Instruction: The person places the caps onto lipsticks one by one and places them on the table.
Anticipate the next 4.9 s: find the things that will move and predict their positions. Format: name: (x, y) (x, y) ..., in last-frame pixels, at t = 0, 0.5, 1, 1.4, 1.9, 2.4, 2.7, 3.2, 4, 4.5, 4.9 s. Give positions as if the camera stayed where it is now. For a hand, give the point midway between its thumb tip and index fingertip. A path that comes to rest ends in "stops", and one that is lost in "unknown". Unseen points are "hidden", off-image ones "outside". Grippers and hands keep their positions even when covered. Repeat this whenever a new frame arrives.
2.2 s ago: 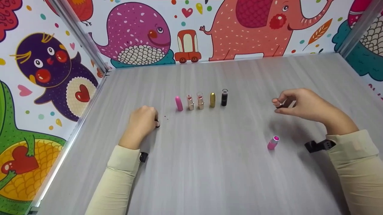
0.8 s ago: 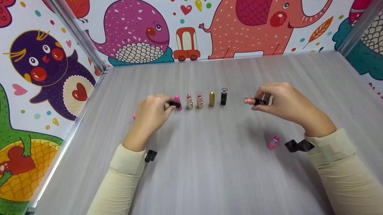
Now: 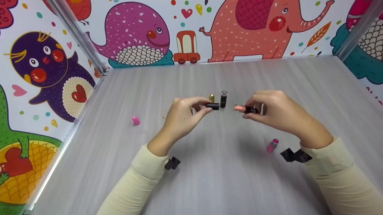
black lipstick base with peach tip: (246, 109) (242, 113) (242, 114) (241, 115) (242, 116) stops
black lipstick cap: (212, 106) (219, 110) (223, 112) (223, 114) (224, 115) (225, 118) stops
left hand: (211, 109) (218, 114) (222, 116) (222, 117) (223, 119) (224, 122) stops
right hand: (245, 118) (241, 121) (240, 122) (240, 123) (239, 124) (237, 126) stops

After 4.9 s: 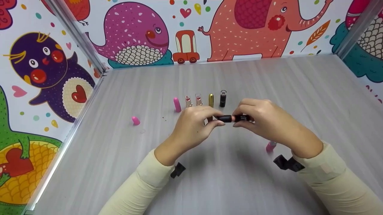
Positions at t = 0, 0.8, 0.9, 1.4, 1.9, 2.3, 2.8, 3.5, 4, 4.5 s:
black lipstick base with peach tip: (241, 118) (240, 118) (239, 119) (240, 123) (238, 111) (247, 103) (248, 99) (241, 101) (237, 101) (237, 101)
black lipstick cap: (225, 119) (224, 117) (224, 117) (226, 120) (233, 109) (251, 93) (252, 91) (244, 92) (239, 92) (238, 92)
left hand: (224, 122) (223, 120) (224, 120) (227, 123) (219, 116) (206, 109) (173, 96) (166, 97) stops
right hand: (234, 125) (232, 125) (231, 125) (227, 126) (235, 116) (249, 99) (251, 95) (243, 97) (239, 96) (238, 98)

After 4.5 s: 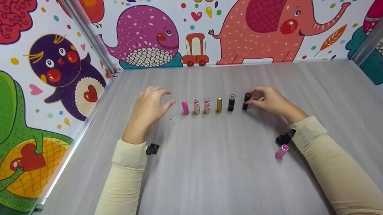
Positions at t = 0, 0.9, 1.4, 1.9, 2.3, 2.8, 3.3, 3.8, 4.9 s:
pink lipstick cap: hidden (144, 123) (144, 123) (145, 124) (144, 124) (144, 124) (154, 123) (155, 123) (183, 110)
left hand: (172, 100) (145, 121) (144, 124) (144, 124) (144, 124) (145, 124) (153, 124) (154, 122) (181, 112)
right hand: (247, 102) (270, 94) (282, 109) (280, 155) (277, 161) stops

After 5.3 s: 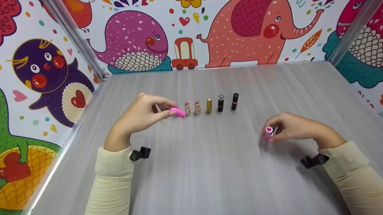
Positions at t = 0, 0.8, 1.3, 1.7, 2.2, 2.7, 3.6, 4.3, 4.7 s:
pink lipstick base with silver collar: (269, 133) (248, 108) (233, 106) (225, 107) (224, 108) (225, 109) (226, 112) stops
pink lipstick cap: (178, 112) (185, 102) (192, 103) (199, 104) (204, 105) (207, 108) (212, 113) stops
left hand: (177, 114) (184, 104) (190, 106) (197, 107) (201, 109) (205, 111) (210, 116) stops
right hand: (264, 142) (248, 116) (235, 114) (227, 115) (226, 115) (225, 116) (221, 118) stops

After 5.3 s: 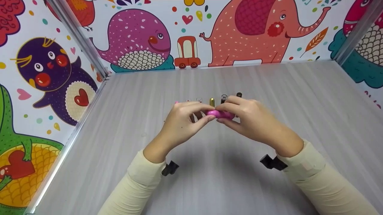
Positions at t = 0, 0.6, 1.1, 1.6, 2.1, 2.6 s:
pink lipstick base with silver collar: (227, 115) (235, 106) (246, 92) (250, 99) (249, 105) (247, 105)
pink lipstick cap: (214, 113) (223, 104) (243, 86) (251, 89) (251, 98) (250, 98)
left hand: (215, 117) (205, 108) (188, 97) (177, 99) (170, 105) (169, 105)
right hand: (217, 120) (225, 111) (242, 94) (249, 97) (249, 105) (248, 105)

